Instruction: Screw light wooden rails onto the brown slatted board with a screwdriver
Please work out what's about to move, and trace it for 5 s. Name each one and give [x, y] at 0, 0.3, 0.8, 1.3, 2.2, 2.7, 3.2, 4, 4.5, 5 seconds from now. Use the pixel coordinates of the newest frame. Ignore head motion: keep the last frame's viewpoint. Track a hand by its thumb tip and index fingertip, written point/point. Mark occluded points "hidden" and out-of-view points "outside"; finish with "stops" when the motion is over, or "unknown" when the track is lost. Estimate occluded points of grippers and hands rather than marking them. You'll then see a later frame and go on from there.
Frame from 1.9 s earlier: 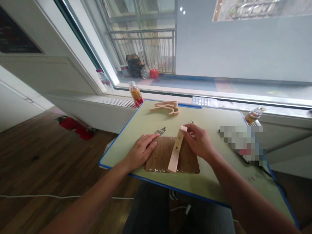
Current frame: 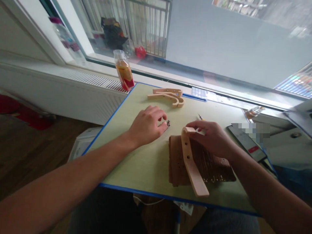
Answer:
light wooden hooked rail: [189, 161] [188, 163] [189, 161] [191, 160] [202, 161] [202, 161] [193, 163] [187, 163] stops
small metal screw: hidden hidden [159, 129] [170, 129] [203, 131] [203, 136] [192, 142] hidden hidden hidden
left hand: [165, 122]/[166, 121] [160, 125]/[162, 124] [161, 130]/[160, 131] [166, 131]/[164, 131] [197, 135]/[194, 134] [203, 140]/[201, 137] [193, 154]/[191, 140] [186, 155]/[185, 138] [186, 156]/[184, 141] [186, 156]/[184, 141]
right hand: [188, 133]/[185, 130] [189, 134]/[185, 131] [190, 134]/[186, 131] [194, 132]/[190, 128] [215, 136]/[210, 130] [207, 140]/[204, 137] [198, 145]/[196, 145] [187, 144]/[186, 145] [186, 144]/[186, 146] [187, 143]/[183, 143]

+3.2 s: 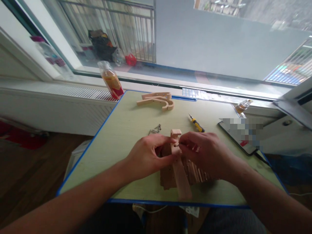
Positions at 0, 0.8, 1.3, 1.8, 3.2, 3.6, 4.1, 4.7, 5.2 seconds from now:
light wooden hooked rail: [178, 166] [174, 166] [174, 166] [174, 166] [178, 163] [178, 162] [177, 161] [182, 161] [184, 162]
yellow and black screwdriver: [196, 124] [196, 124] [196, 124] [196, 124] [210, 120] [192, 129] [186, 129] [188, 128] [187, 132]
left hand: [178, 156]/[177, 143] [173, 158]/[172, 141] [173, 159]/[171, 144] [173, 159]/[172, 144] [178, 148]/[176, 149] [177, 146]/[176, 147] [176, 146]/[177, 146] [181, 147]/[181, 147] [181, 148]/[180, 148]
right hand: [182, 147]/[181, 147] [173, 147]/[173, 148] [172, 147]/[173, 149] [174, 146]/[171, 146] [214, 121]/[211, 118] [196, 132]/[194, 131] [188, 134]/[185, 130] [189, 131]/[190, 129] [195, 138]/[185, 131]

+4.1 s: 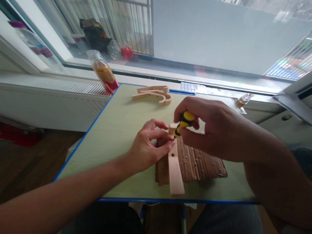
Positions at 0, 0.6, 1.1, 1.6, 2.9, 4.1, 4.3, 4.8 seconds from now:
light wooden hooked rail: [174, 159] [184, 161] [186, 162] [179, 163] stops
yellow and black screwdriver: [183, 124] [193, 122] [193, 127] [187, 123] [185, 123] [188, 123] [190, 125] [187, 122]
right hand: [185, 129]/[181, 125] [186, 126]/[187, 124] [192, 134]/[181, 125] [178, 130]/[180, 123] stops

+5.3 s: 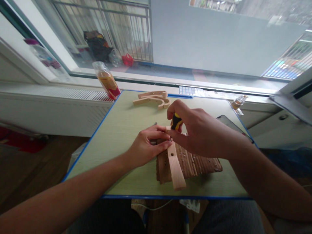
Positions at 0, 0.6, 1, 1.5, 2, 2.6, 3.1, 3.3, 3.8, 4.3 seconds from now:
left hand: [172, 144]/[173, 142] [171, 144]/[172, 141] [171, 144]/[173, 140] [169, 144]/[171, 140] [170, 144]/[171, 140] [169, 144]/[171, 138] [164, 142]/[163, 136] [163, 141]/[164, 135] [163, 141]/[165, 137] [164, 136]/[166, 131]
right hand: [174, 132]/[170, 120] [176, 133]/[168, 122] [171, 131]/[174, 122] [170, 130]/[173, 121] [174, 132]/[171, 123] [180, 133]/[172, 125] [171, 132]/[171, 124] [170, 131]/[174, 126] [170, 132]/[173, 127] [171, 130]/[174, 123]

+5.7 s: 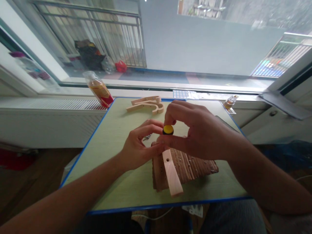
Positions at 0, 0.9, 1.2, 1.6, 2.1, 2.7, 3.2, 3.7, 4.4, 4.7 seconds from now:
left hand: [169, 147]/[168, 136] [170, 148]/[170, 135] [169, 145]/[171, 137] [173, 146]/[175, 138] [172, 145]/[172, 137] [168, 148]/[172, 136] [165, 149]/[168, 125] [167, 153]/[165, 142] [166, 152]/[167, 138] [168, 148]/[168, 141]
right hand: [163, 138]/[170, 131] [166, 138]/[174, 131] [162, 135]/[175, 127] [169, 134]/[173, 130] [164, 137]/[170, 126] [165, 142]/[174, 132] [167, 130]/[176, 124] [177, 135]/[169, 130] [163, 135]/[170, 132] [163, 132]/[162, 127]

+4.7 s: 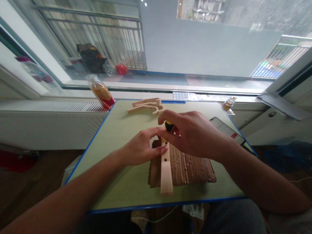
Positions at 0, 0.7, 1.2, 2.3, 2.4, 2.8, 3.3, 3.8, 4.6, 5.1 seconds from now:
left hand: [168, 148]/[167, 141] [167, 157]/[168, 140] [168, 158]/[166, 144] [168, 157]/[166, 142] [168, 157]/[166, 141] [167, 157]/[165, 143] [168, 157]/[167, 142] [168, 157]/[170, 134] [168, 157]/[168, 140] [168, 158]/[170, 136]
right hand: [163, 132]/[162, 128] [167, 137]/[168, 131] [162, 135]/[162, 129] [161, 137]/[164, 134] [164, 138]/[162, 133] [163, 138]/[157, 134] [161, 138]/[169, 133] [163, 133]/[163, 127] [162, 137]/[167, 132] [169, 140]/[168, 135]

